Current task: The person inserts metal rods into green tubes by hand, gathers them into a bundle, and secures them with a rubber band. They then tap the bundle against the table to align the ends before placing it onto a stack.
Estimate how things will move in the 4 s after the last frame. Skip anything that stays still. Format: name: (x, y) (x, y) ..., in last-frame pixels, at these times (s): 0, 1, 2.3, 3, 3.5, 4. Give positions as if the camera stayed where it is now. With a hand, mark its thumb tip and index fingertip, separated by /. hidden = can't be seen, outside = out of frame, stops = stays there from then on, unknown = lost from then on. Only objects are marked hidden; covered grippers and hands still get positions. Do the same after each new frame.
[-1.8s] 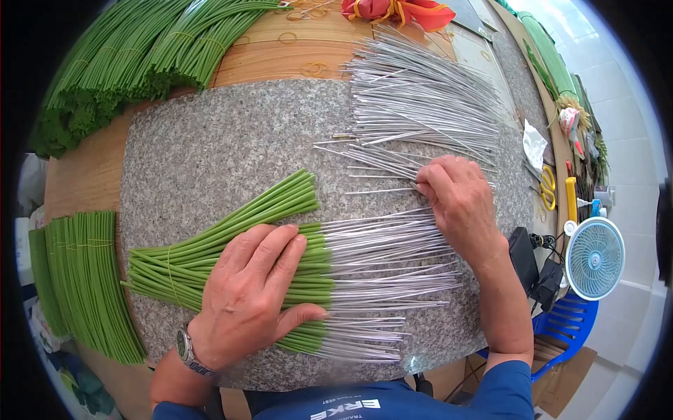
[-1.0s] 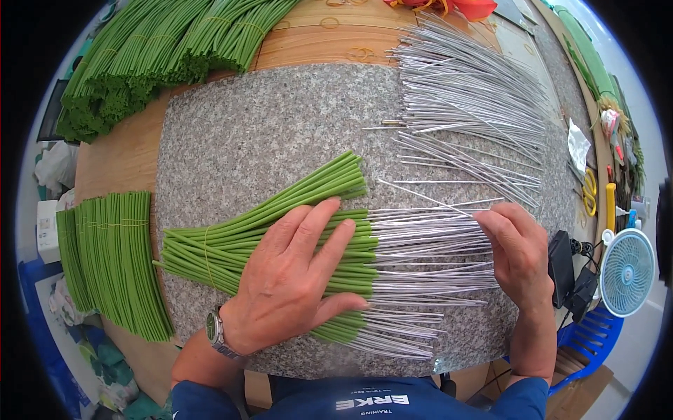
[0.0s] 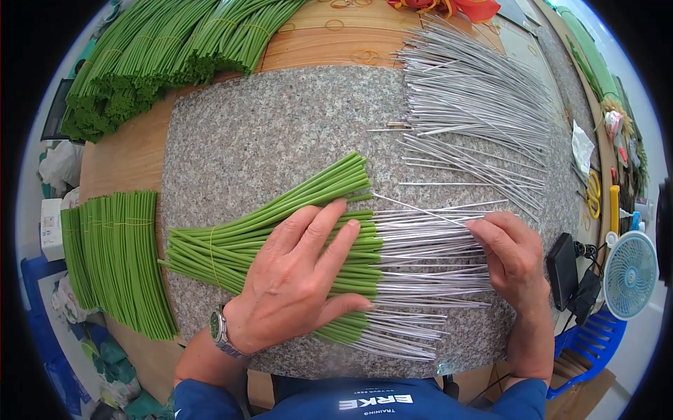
thin silver metal rod: hidden hidden (469, 199) (464, 216) stops
right hand: (484, 240)/(473, 223) (421, 225)/(413, 215) (477, 206)/(478, 199) (467, 220)/(469, 217) (469, 222)/(469, 218) (460, 224)/(460, 219)

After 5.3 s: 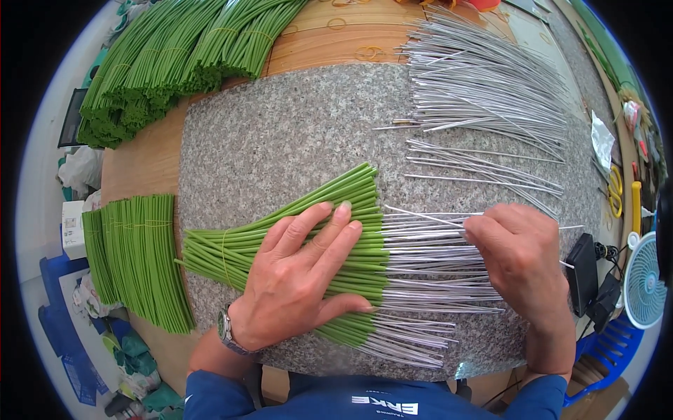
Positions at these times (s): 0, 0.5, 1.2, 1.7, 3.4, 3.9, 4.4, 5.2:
thin silver metal rod: (478, 228) (474, 230) (472, 216) (439, 222) (466, 215) (447, 215) hidden hidden
thin silver metal rod: hidden hidden hidden hidden (485, 181) (485, 181) (487, 189) (469, 207)
right hand: (478, 238)/(479, 234) (469, 236)/(469, 231) (473, 221)/(465, 218) (440, 228)/(426, 223) (465, 223)/(451, 213) (416, 245)/(400, 231) (467, 188)/(470, 186) (447, 215)/(438, 204)

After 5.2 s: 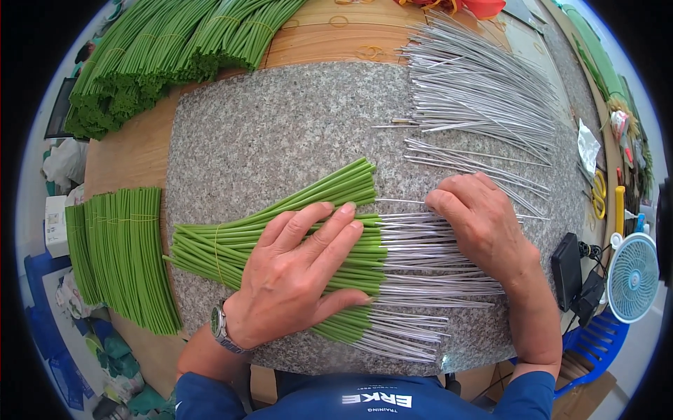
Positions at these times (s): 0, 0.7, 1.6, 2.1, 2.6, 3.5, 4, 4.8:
thin silver metal rod: hidden hidden (468, 205) (466, 206) (451, 218) hidden hidden hidden
right hand: (441, 214)/(434, 203) (419, 207)/(418, 201) (440, 212)/(437, 203) (432, 213)/(431, 206) (415, 227)/(402, 216) (454, 202)/(447, 194) (448, 211)/(442, 202) (468, 167)/(474, 167)

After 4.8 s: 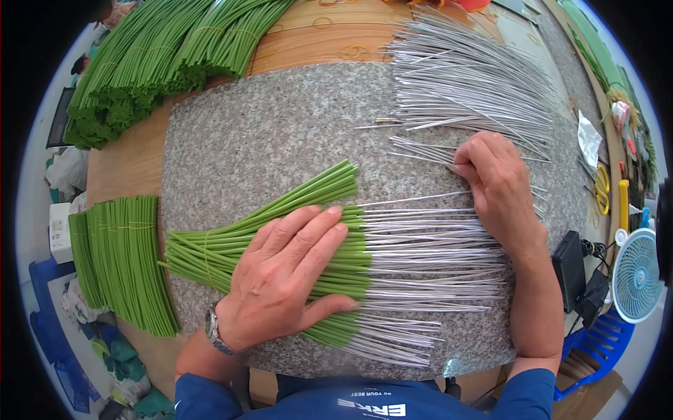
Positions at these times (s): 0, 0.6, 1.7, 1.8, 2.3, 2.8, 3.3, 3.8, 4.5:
thin silver metal rod: (468, 167) (453, 194) (453, 196) (441, 198) (427, 201) hidden hidden hidden hidden
thin silver metal rod: hidden hidden hidden hidden hidden (472, 182) (458, 201) (456, 203) (449, 194)
right hand: (458, 165)/(464, 164) (440, 202)/(433, 192) (432, 207)/(425, 197) (422, 210)/(413, 199) (411, 212)/(399, 204) (454, 174)/(460, 174) (437, 212)/(426, 197) (428, 217)/(417, 200) (455, 167)/(457, 162)

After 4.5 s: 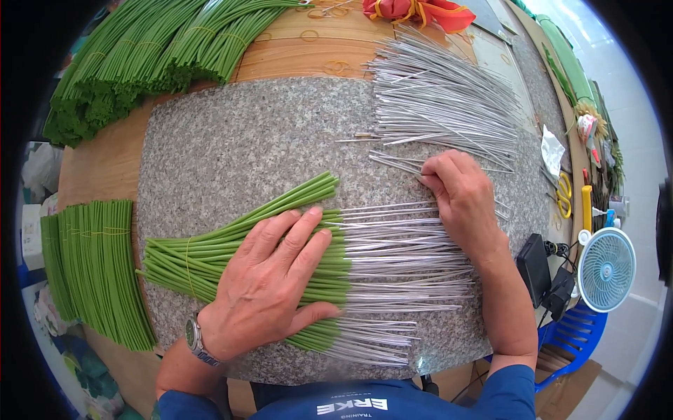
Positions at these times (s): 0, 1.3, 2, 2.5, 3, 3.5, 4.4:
thin silver metal rod: (442, 181) (426, 203) (404, 207) hidden hidden hidden hidden
thin silver metal rod: hidden (439, 178) (439, 178) (440, 180) (424, 196) (424, 204) (418, 198)
right hand: (426, 179)/(428, 174) (411, 212)/(400, 199) (372, 215)/(362, 210) (421, 176)/(425, 173) (412, 197)/(409, 190) (397, 209)/(392, 201) (391, 206)/(386, 199)

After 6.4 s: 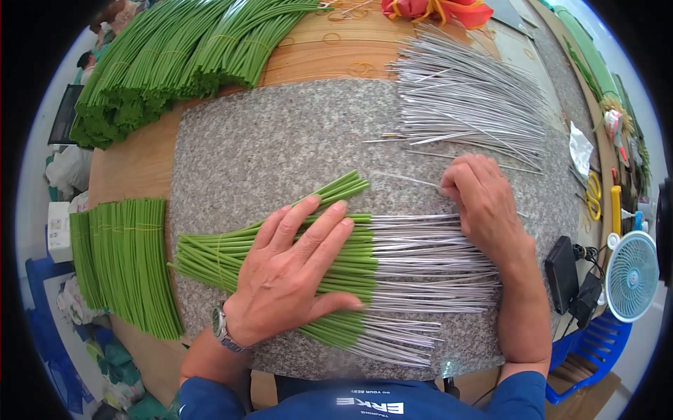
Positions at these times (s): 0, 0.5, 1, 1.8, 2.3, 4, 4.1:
thin silver metal rod: (456, 190) (453, 196) (452, 197) (447, 202) (430, 210) hidden hidden
thin silver metal rod: (476, 162) (476, 162) (476, 162) (476, 162) (476, 162) (449, 195) (449, 195)
left hand: (358, 301)/(344, 222) (359, 308)/(341, 216) (360, 309)/(334, 213) unknown
right hand: (454, 187)/(452, 186) (444, 200)/(437, 195) (443, 202)/(437, 196) (438, 207)/(427, 200) (386, 223)/(371, 210) (446, 207)/(430, 190) (445, 207)/(430, 190)

